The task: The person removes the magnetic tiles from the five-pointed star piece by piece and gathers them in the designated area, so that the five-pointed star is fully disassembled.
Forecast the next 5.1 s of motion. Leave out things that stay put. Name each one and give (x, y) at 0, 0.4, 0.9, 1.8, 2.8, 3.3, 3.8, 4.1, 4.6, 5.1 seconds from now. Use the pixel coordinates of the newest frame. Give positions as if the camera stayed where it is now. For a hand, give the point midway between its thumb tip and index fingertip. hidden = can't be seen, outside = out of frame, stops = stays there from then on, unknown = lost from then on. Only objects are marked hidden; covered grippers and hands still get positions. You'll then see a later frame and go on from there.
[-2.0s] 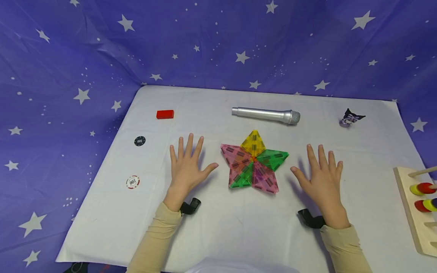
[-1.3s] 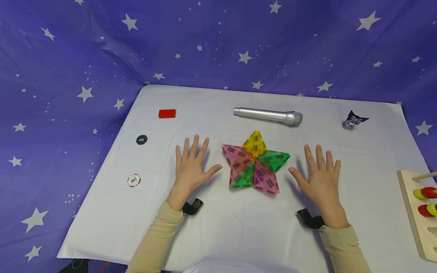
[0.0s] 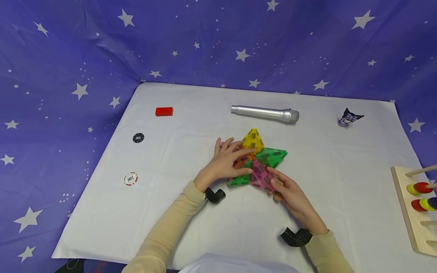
pink triangular magnetic tile: (264, 174) (265, 174) (266, 172) (335, 152) (356, 155) (351, 154) stops
right hand: (269, 175) (270, 176) (271, 176) (337, 157) (368, 160) (337, 157) (268, 178) (259, 181) (260, 182) (269, 179)

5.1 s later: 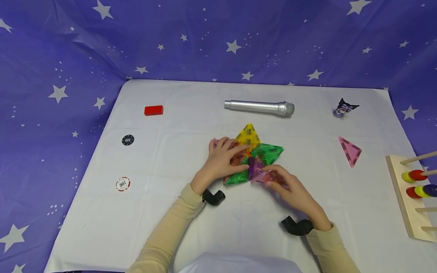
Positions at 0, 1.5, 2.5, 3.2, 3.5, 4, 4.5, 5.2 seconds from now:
pink triangular magnetic tile: (261, 172) (328, 151) stops
purple triangular magnetic tile: (253, 168) (253, 168) (254, 168) (254, 168) (254, 169) (259, 176) (286, 160) (298, 144)
right hand: (266, 177) (342, 150) (252, 169) (253, 169) (253, 170) (258, 176) (293, 156) (304, 143)

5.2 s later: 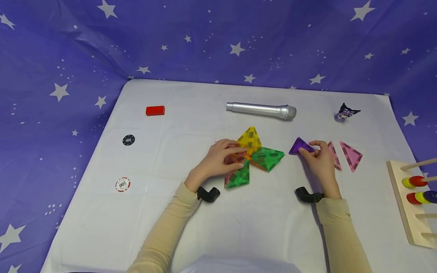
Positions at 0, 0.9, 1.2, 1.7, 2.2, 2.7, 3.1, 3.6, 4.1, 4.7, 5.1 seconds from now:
green triangular magnetic tile: (240, 177) (240, 177) (240, 177) (240, 177) (241, 177) (244, 177) (275, 174) (353, 185) (362, 191) stops
right hand: (306, 146) (293, 151) (254, 171) (245, 173) (246, 173) (249, 175) (282, 175) (361, 191) (373, 199) (280, 176) (240, 177)

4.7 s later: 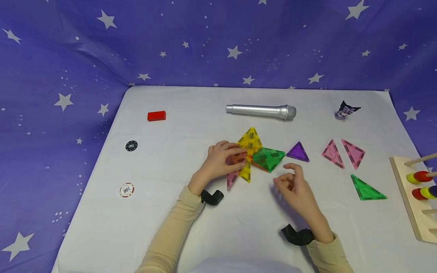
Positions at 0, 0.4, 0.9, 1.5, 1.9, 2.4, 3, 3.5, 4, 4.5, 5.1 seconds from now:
pink triangular magnetic tile: (231, 180) (235, 177) (236, 175) (239, 173) (240, 176) (318, 183) (335, 186) stops
yellow triangular magnetic tile: (245, 173) (245, 173) (245, 173) (245, 173) (245, 173) (245, 173) (245, 173) (245, 173) (241, 170) (243, 172) (301, 180)
right hand: (282, 175) (242, 178) (239, 176) (242, 176) (244, 177) (323, 184) (341, 184) (290, 177) (245, 175) (248, 176) (306, 180)

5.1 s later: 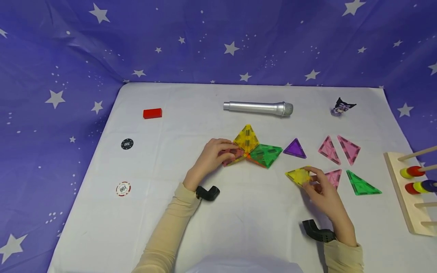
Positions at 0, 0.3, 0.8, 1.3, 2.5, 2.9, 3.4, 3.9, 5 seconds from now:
left hand: (235, 153) (235, 151) (226, 145) (225, 144) (221, 155) stops
right hand: (303, 176) (308, 174) (257, 168) (234, 165) (245, 155) stops

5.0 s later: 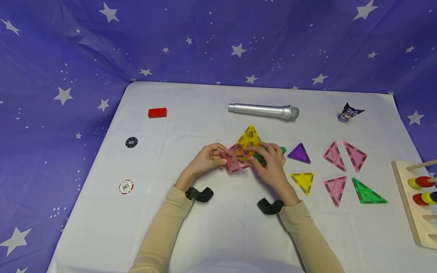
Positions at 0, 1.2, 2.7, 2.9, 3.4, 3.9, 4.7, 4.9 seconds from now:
pink triangular magnetic tile: (234, 164) (218, 136) stops
left hand: (226, 157) (218, 144) (228, 150) (227, 150) (226, 152) stops

